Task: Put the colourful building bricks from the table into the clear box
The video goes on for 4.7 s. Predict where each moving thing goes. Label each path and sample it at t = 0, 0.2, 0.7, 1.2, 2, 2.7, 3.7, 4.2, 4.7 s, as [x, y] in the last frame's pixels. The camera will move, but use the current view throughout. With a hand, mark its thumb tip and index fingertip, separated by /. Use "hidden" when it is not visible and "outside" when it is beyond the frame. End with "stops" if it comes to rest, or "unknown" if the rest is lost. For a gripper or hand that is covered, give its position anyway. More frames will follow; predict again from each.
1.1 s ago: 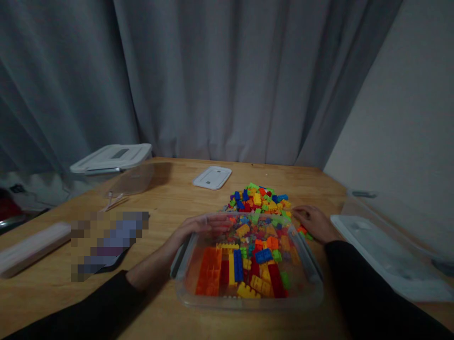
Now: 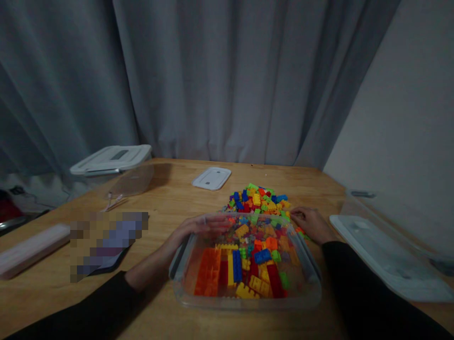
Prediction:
small yellow brick: hidden hidden [282, 205] [279, 204] [272, 219] [244, 248] stops
right hand: [293, 216]/[290, 216] [294, 214]/[291, 214] [290, 207]/[290, 206] [285, 207]/[283, 206] [279, 219]/[277, 217] [285, 209]/[283, 210] [303, 218]/[302, 221] [301, 219]/[302, 222] [300, 220]/[299, 219]

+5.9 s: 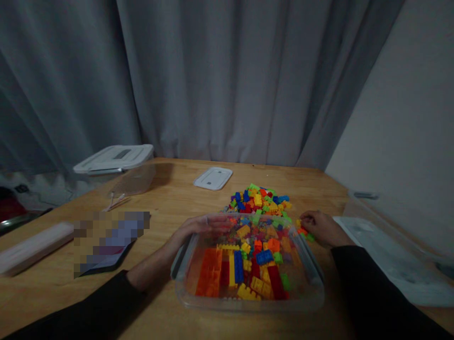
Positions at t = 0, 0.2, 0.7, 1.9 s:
right hand: [304, 221]/[300, 221] [304, 221]/[300, 220] [301, 220]/[298, 220] [296, 208]/[296, 206]

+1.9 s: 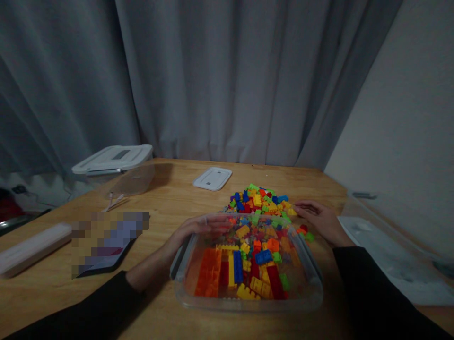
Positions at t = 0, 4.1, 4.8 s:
right hand: [295, 208]/[295, 206] [295, 220]/[293, 223] [296, 221]/[293, 224]

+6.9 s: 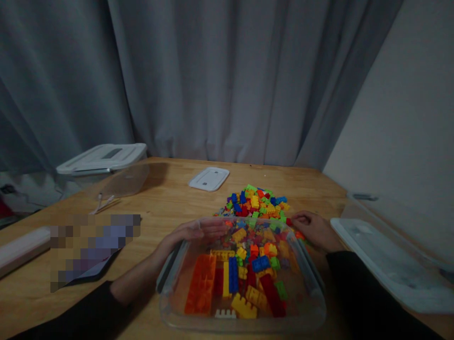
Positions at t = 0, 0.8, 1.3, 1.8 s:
right hand: [292, 220]/[292, 222] [288, 224]/[287, 224] [287, 228]/[285, 228] [286, 227]/[286, 226]

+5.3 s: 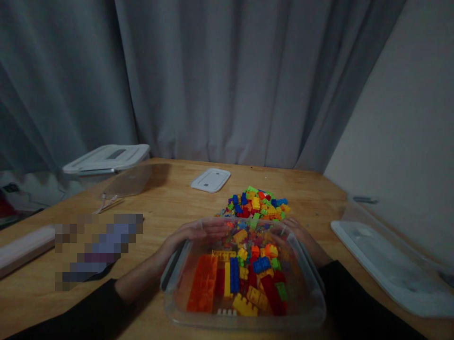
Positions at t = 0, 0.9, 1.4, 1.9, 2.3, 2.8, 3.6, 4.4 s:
yellow square brick: hidden hidden [257, 200] [229, 276] [234, 288] [220, 301] stops
right hand: [275, 238]/[266, 232] [282, 220]/[279, 221] [260, 199]/[257, 199] [233, 267]/[233, 272] [238, 280]/[239, 283] [231, 276]/[226, 280] [289, 203]/[286, 205] [287, 209]/[286, 211]

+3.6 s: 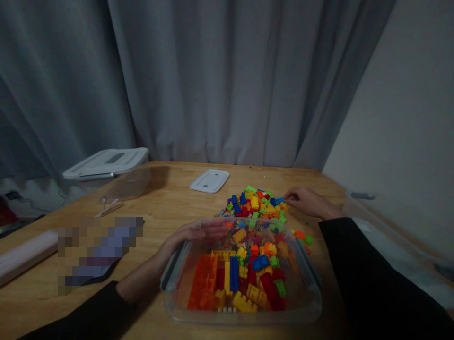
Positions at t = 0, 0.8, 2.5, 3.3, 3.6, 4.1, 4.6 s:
light green brick: hidden hidden hidden hidden hidden [279, 195] [267, 197]
right hand: [287, 201]/[285, 203] [286, 207]/[284, 210] [280, 213]/[287, 219] [284, 212]/[281, 211] [290, 207]/[284, 202] [284, 196]/[278, 191] [273, 202]/[267, 192]

